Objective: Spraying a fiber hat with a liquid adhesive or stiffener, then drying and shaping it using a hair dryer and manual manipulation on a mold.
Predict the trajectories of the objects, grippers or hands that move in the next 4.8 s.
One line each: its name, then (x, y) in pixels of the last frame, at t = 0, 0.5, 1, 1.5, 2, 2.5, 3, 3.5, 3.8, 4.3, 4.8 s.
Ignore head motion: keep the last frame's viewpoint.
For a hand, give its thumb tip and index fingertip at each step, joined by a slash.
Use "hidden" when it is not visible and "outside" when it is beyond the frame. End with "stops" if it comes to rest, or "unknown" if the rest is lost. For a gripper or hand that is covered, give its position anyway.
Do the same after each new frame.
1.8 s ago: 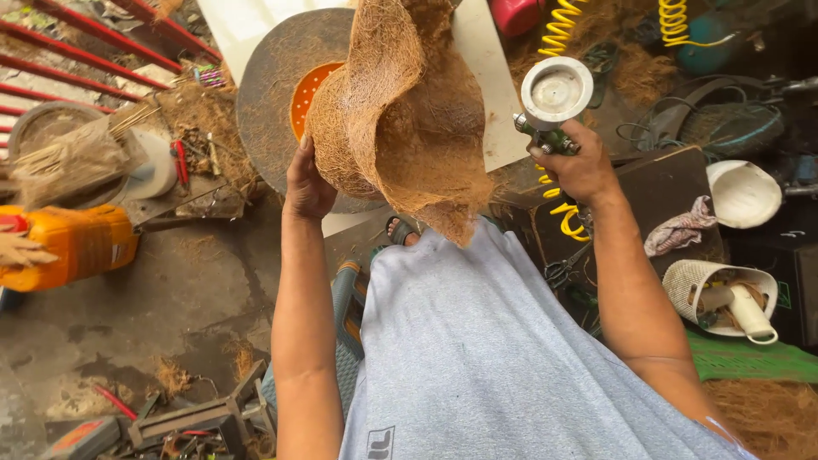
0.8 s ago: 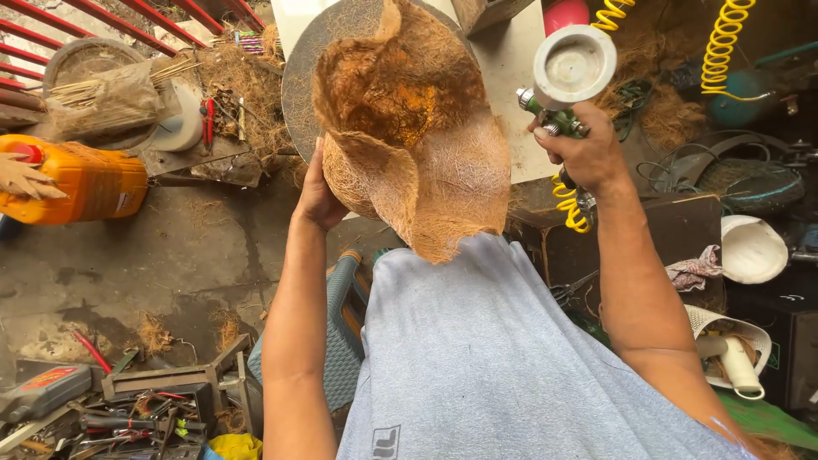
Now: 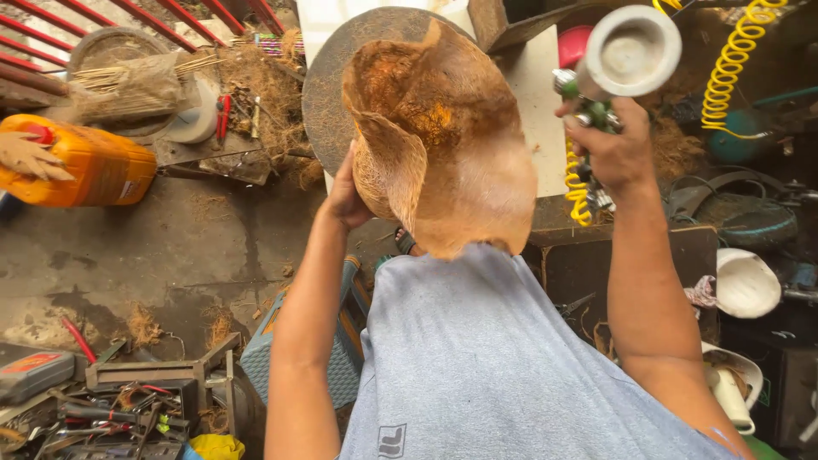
brown coconut fiber hat: (437, 141) (405, 82) (408, 40) (435, 51) (425, 70) outside outside outside outside outside outside
green spray gun with metal cup: (619, 77) (622, 135) (590, 117) (576, 149) (490, 206) outside outside outside outside outside outside
left hand: (353, 147)/(397, 147) (335, 152)/(348, 123) (368, 130)/(330, 87) (330, 133)/(354, 109) (325, 115)/(389, 111) outside outside outside outside outside outside
right hand: (567, 121)/(566, 110) (570, 161)/(572, 153) (548, 192)/(569, 117) (571, 198)/(571, 143) (486, 214)/(461, 164) (625, 22)/(633, 27) outside outside outside outside (545, 16)/outside

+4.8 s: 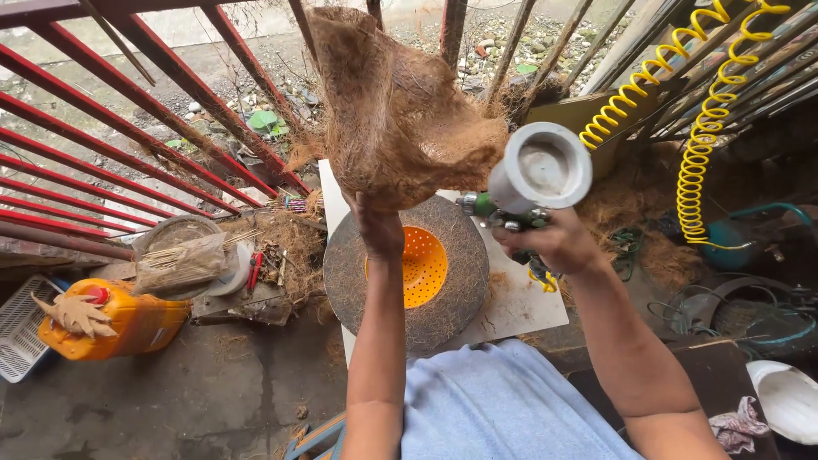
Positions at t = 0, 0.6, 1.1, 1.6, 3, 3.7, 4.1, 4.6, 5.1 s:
brown coconut fiber hat: (399, 115) (426, 135) (433, 135) (367, 107) (391, 129) (395, 157) (394, 154) (412, 153) (391, 194)
green spray gun with metal cup: (534, 185) (517, 245) (540, 256) (593, 190) (581, 85) (506, 140) (509, 150) (544, 151) (608, 150)
left hand: (361, 188)/(342, 171) (357, 192)/(383, 170) (356, 175)/(391, 150) (307, 182)/(316, 165) (304, 193)/(315, 165) (312, 197)/(322, 174) (322, 190)/(322, 164) (346, 175)/(326, 143) (347, 217)/(299, 163)
right hand: (494, 239)/(493, 229) (497, 255)/(495, 198) (513, 256)/(509, 210) (546, 239)/(545, 229) (541, 137)/(567, 124) (503, 196)/(514, 173) (493, 209)/(494, 185) (516, 208)/(515, 186) (576, 183)/(588, 168)

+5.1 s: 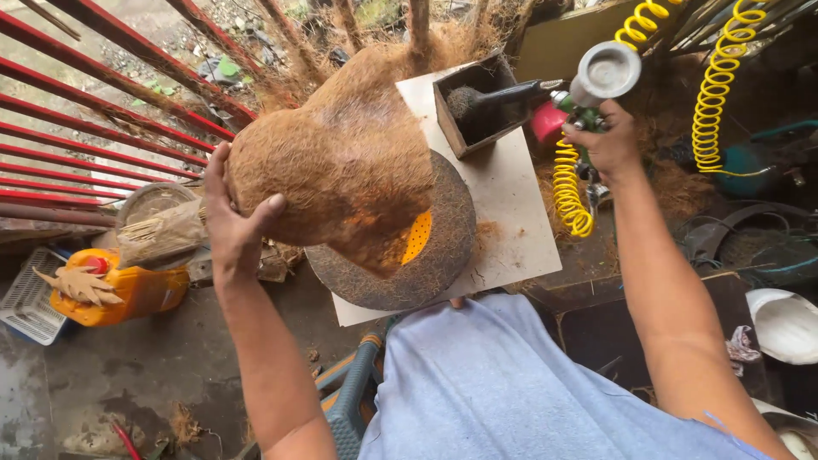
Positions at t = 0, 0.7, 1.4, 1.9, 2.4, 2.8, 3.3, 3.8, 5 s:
brown coconut fiber hat: (335, 166) (387, 215) (395, 221) (403, 222) (398, 223) (398, 219) (399, 209) (399, 210) (380, 286)
green spray gun with metal cup: (598, 87) (537, 108) (537, 137) (524, 146) (537, 140) (535, 143) stops
black hair dryer: (486, 100) (486, 100) (486, 100) (486, 100) (486, 100) (486, 100) (475, 98) (502, 53) (556, 352)
left hand: (282, 200)/(221, 139) (376, 253)/(308, 196) (394, 264)/(330, 212) (399, 264)/(337, 210) (391, 267)/(328, 217) (391, 264)/(328, 213) (395, 253)/(330, 203) (393, 255)/(332, 205) (383, 332)/(352, 258)
right hand: (563, 127)/(577, 108) (515, 129)/(545, 101) (514, 139)/(539, 117) (512, 140)/(533, 128) (521, 141)/(537, 125) (523, 142)/(545, 115) (501, 98)/(508, 87) (550, 56)/(546, 54) (597, 370)/(558, 371)

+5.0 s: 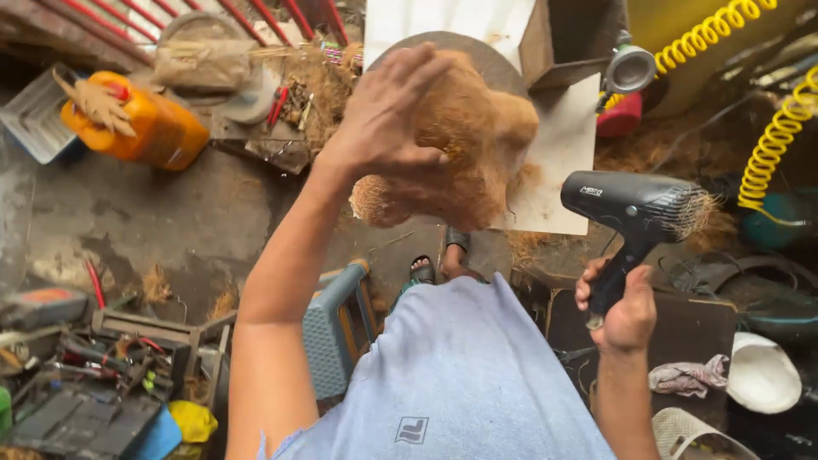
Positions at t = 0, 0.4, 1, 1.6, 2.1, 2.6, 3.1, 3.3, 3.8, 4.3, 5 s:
brown coconut fiber hat: (441, 141) (427, 155) (443, 129) stops
black hair dryer: (633, 215) (619, 209) (611, 181) (544, 176) (519, 175) (555, 147) (532, 154) (508, 162) (573, 151) (510, 185) (555, 174)
left hand: (450, 158)/(450, 63) (448, 179)/(460, 91) (481, 142)/(469, 57) (374, 258)/(368, 250) (398, 254)/(398, 251) (402, 253)/(399, 244) (409, 256)/(406, 245) (410, 255)/(405, 241) (394, 249)/(383, 221) (389, 240)/(371, 210) (387, 250)/(370, 219)
right hand: (648, 265)/(597, 269) (630, 269)/(582, 271) (640, 237)/(591, 248) (570, 227)/(530, 239) (527, 237)/(496, 236) (559, 215)/(511, 224) (541, 214)/(504, 225) (514, 215)/(491, 225) (574, 214)/(528, 224) (515, 236)/(489, 250) (561, 218)/(524, 232)

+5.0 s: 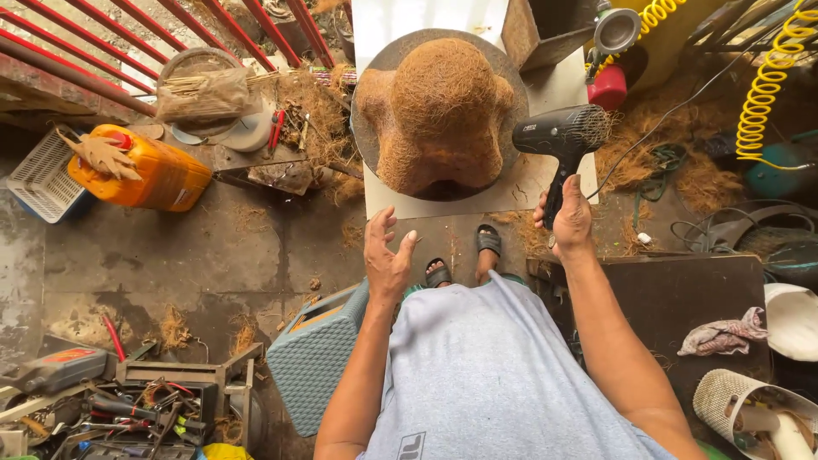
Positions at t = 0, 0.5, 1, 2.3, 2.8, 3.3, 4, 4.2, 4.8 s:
brown coconut fiber hat: (437, 112) (437, 112) (437, 112) (434, 111) (441, 87) (438, 80) (432, 101) (436, 103) (438, 112)
black hair dryer: (562, 138) (542, 153) (568, 135) (568, 85) (585, 90) (588, 29) (568, 0) (546, 8) outside
left hand: (413, 234)/(391, 207) (423, 237)/(403, 211) (409, 215)/(388, 189) (485, 115)/(474, 43) (449, 117)/(454, 27) (456, 164)/(491, 120) (452, 184)/(502, 153) (448, 183)/(499, 159) (444, 189)/(506, 170)
right hand: (579, 174)/(544, 196) (560, 189)/(530, 211) (593, 172)/(554, 197) (580, 124)/(538, 149) (606, 137)/(553, 156) (623, 84)/(568, 121) (608, 37)/(574, 100) (589, 45)/(563, 108) (576, 28)/(549, 95)

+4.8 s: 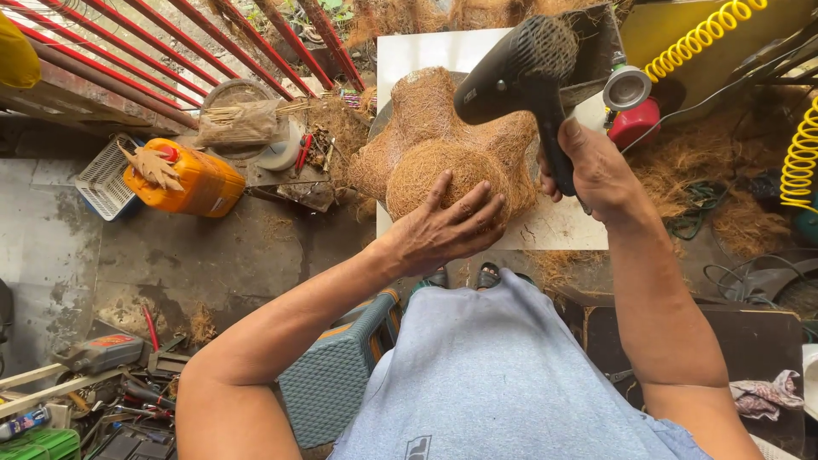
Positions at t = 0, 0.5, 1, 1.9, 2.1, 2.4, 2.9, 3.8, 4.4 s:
brown coconut fiber hat: (444, 160) (430, 172) (427, 170) (433, 146) (434, 146) (453, 153) (462, 152) (433, 111) (418, 106)
black hair dryer: (521, 79) (450, 106) (417, 115) (544, 68) (570, 73) (588, 87) (594, 111) (561, 152) (599, 153)
left hand: (438, 242)/(496, 230) (451, 228)/(505, 230) (466, 236)/(506, 235) (470, 220)/(509, 204) (472, 226)/(500, 201) (453, 243)/(490, 181) (451, 204)/(420, 137) (360, 154)/(372, 149) (361, 170)/(409, 151)
right hand: (560, 113)/(538, 166) (497, 126)/(507, 171) (464, 134)/(484, 172) (590, 106)/(568, 152) (616, 115)/(586, 158) (631, 129)/(597, 166) (639, 162)/(596, 196) (596, 204)/(558, 216) (623, 216)/(561, 217)

